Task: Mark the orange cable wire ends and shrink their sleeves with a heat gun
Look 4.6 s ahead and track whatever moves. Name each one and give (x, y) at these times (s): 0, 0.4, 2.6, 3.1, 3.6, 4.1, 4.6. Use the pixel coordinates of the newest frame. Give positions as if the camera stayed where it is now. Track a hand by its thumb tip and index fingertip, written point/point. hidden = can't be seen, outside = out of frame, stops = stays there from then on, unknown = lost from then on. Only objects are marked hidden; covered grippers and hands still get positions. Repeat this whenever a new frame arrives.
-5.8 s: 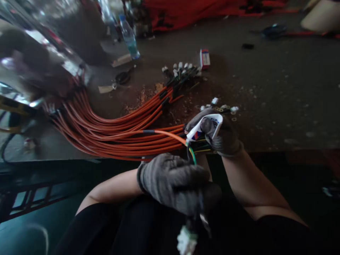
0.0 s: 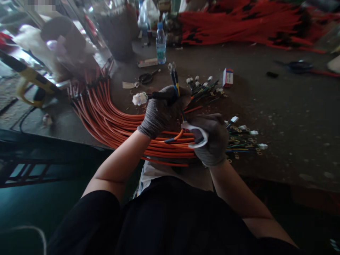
white glue tube: (197, 135) (214, 138) (294, 126) (276, 132) (244, 133) (215, 133) (198, 126)
orange cable with colored leads: (173, 140) (179, 143) hidden hidden hidden hidden hidden
orange cable with colored leads: hidden hidden (204, 127) (198, 130) (194, 134) (189, 141) (187, 125)
left hand: (186, 97)/(188, 97) (207, 166)/(203, 158) (216, 128)/(215, 121) (230, 121)/(229, 117) (232, 107)/(222, 98) (189, 125)/(202, 112) (212, 127)/(202, 97)
right hand: (193, 126)/(192, 121) (208, 132)/(200, 135) (292, 110)/(256, 111) (276, 118)/(250, 118) unknown

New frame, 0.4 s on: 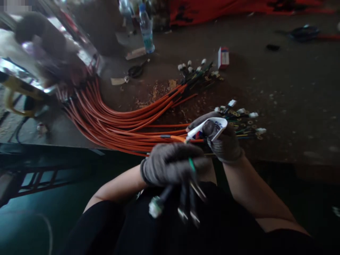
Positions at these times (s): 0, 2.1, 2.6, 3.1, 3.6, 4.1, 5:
white glue tube: (207, 127) (294, 102) (274, 112) (238, 117) (207, 121) (190, 115) (198, 95)
orange cable with colored leads: hidden (196, 116) (191, 120) (184, 125) (181, 133) (175, 116) (158, 124)
left hand: (199, 158)/(196, 150) (210, 115)/(209, 107) (224, 106)/(222, 101) (222, 89)/(212, 80) (177, 116)/(192, 99) (200, 115)/(188, 83) (171, 64)/(169, 71)
right hand: (200, 121)/(193, 125) (292, 83)/(252, 90) (274, 95)/(245, 100) unknown

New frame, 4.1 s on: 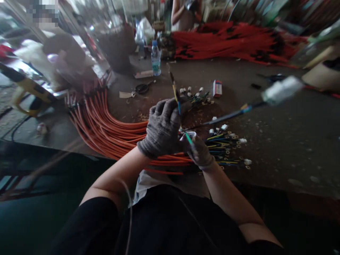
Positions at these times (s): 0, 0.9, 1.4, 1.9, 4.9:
white glue tube: (190, 135) (197, 120) (201, 164) (236, 164) hidden
orange cable with colored leads: (178, 135) (163, 139) (170, 145) (189, 142) hidden
left hand: (199, 137)/(190, 110) (179, 97)/(176, 99) (233, 214)/(234, 206) (185, 144)/(192, 136) unknown
right hand: (187, 137)/(183, 136) (197, 115)/(191, 116) (197, 161)/(194, 160) (226, 149)/(216, 153) unknown

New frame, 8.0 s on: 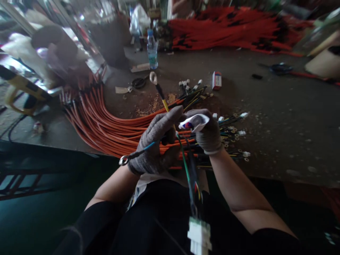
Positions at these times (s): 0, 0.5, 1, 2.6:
white glue tube: (194, 123) (200, 109) hidden (282, 130)
orange cable with colored leads: (175, 139) (160, 132) (159, 133) (179, 133)
left hand: (185, 150)/(185, 107) (176, 69)/(171, 80) (177, 70)/(170, 81) (162, 135)/(162, 133)
right hand: (189, 121)/(186, 120) (196, 103)/(195, 100) unknown

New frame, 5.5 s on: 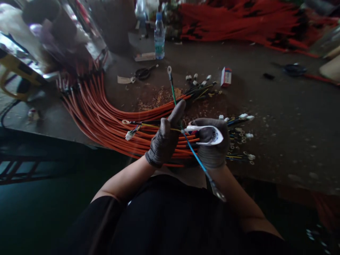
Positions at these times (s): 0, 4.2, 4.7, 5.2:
white glue tube: (206, 134) (264, 132) (214, 135) (206, 128)
orange cable with colored leads: hidden (205, 112) (185, 138) (174, 137)
left hand: (174, 123)/(188, 99) (239, 112)/(228, 99) (165, 114)/(195, 104) (203, 100)/(190, 84)
right hand: (200, 125)/(197, 122) (243, 119)/(231, 116) (212, 127)/(203, 126) (205, 121)/(197, 128)

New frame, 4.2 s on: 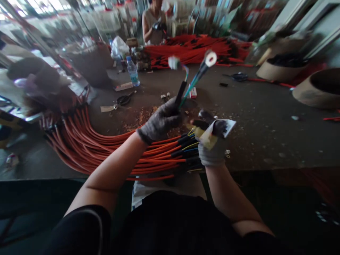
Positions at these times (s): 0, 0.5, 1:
white glue tube: (218, 130) (180, 141) (177, 137)
orange cable with colored leads: (170, 124) (160, 148) (147, 150)
left hand: (190, 120)/(185, 111) (139, 132)/(162, 120) (157, 118)/(151, 107)
right hand: (200, 123)/(194, 123) (177, 135)/(172, 136) (173, 131)/(171, 137)

